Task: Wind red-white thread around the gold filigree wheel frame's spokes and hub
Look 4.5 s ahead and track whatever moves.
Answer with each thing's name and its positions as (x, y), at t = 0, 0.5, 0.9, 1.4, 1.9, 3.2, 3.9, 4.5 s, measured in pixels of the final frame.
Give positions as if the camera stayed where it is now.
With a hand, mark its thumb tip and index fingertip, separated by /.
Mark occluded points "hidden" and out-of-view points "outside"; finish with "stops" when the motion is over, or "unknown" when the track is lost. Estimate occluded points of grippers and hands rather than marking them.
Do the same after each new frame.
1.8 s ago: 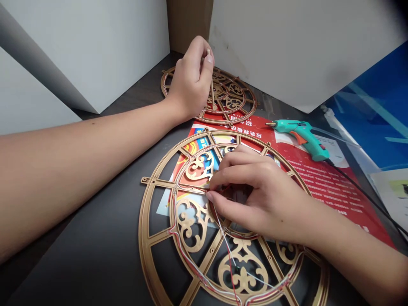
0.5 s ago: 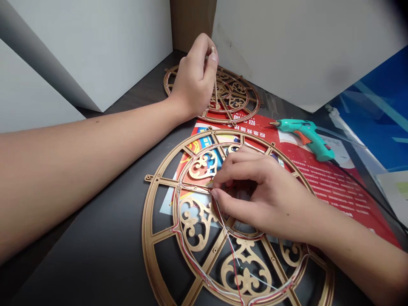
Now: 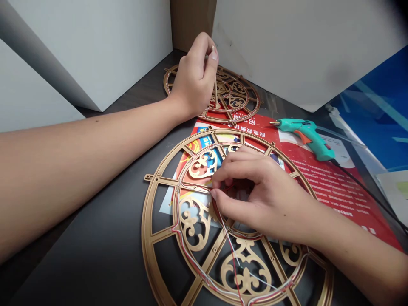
left hand: (213, 51)/(208, 65) (212, 52)/(210, 66) (222, 48)/(216, 64) (212, 51)/(208, 65) stops
right hand: (217, 194)/(215, 203) (220, 192)/(214, 202) (217, 196)/(218, 202) (231, 190)/(215, 203) (226, 192)/(212, 206) (213, 204)/(207, 203) (221, 192)/(210, 202) (224, 190)/(213, 203)

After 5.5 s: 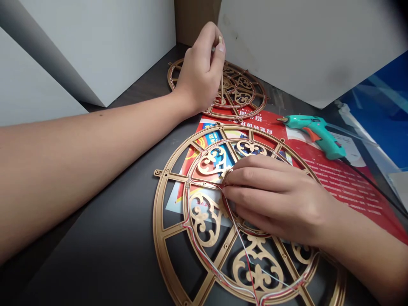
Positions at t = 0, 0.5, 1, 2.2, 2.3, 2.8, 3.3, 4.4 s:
thin wooden stick: (222, 72) (222, 72) (222, 72) (221, 69) (222, 64) (313, 68) (305, 123) (319, 129)
red-white thread: (231, 212) (231, 213) (231, 211) (231, 224) (231, 224) (231, 224) (231, 224) (229, 214)
left hand: (221, 42)/(215, 58) (220, 41)/(215, 56) (220, 42)/(219, 52) (230, 30)/(218, 54) (244, 3)/(219, 51) (336, 26)/(369, 32) (255, 138)/(257, 146) (228, 182)/(228, 204)
right hand: (225, 199)/(225, 206) (223, 197)/(222, 199) (232, 189)/(221, 200) (259, 161)/(250, 175) (278, 142)/(269, 150) (265, 121)/(282, 153) (263, 129)/(271, 154) (279, 136)/(294, 163)

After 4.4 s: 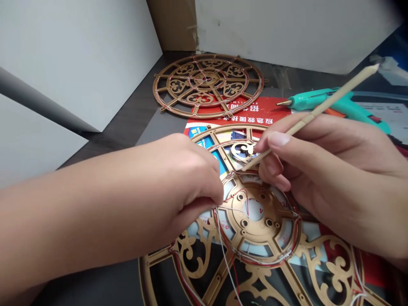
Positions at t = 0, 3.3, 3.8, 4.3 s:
thin wooden stick: (309, 117) (298, 125) stops
red-white thread: (219, 228) (227, 236) hidden hidden
right hand: (261, 133)/(280, 168) (259, 138)/(275, 160) (259, 136)/(275, 158) (261, 135)/(284, 162)

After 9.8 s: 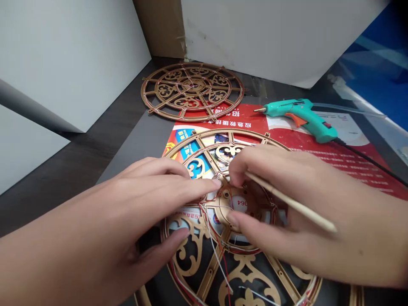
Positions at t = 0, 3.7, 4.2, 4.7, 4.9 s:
thin wooden stick: (287, 201) (252, 241) (248, 234) (248, 233) (252, 234)
red-white thread: (208, 226) hidden (202, 236) (203, 234) (202, 232)
right hand: (235, 207)/(245, 205) (225, 242)/(225, 220) (239, 242)/(228, 224) (240, 241)/(229, 223) (237, 240)/(233, 226)

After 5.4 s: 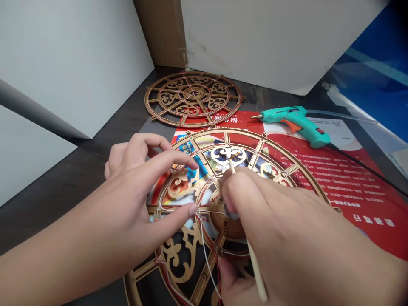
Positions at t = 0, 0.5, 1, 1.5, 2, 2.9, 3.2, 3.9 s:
thin wooden stick: (247, 235) (244, 235) (246, 239) (244, 239) (243, 239) (246, 241) stops
red-white thread: (202, 233) (201, 235) (199, 238) (200, 239) stops
left hand: (187, 193)/(191, 169) (175, 206)/(199, 215) (193, 201)/(199, 213) (192, 200)/(185, 203) (193, 187)/(180, 217) (197, 192)/(170, 215) (186, 189)/(169, 212) (174, 192)/(177, 213)
right hand: (235, 242)/(227, 225) (227, 228)/(203, 198) (230, 238)/(208, 211) (233, 250)/(223, 230) (230, 252)/(224, 232) (224, 238)/(202, 206) (226, 246)/(217, 224) (224, 252)/(219, 228)

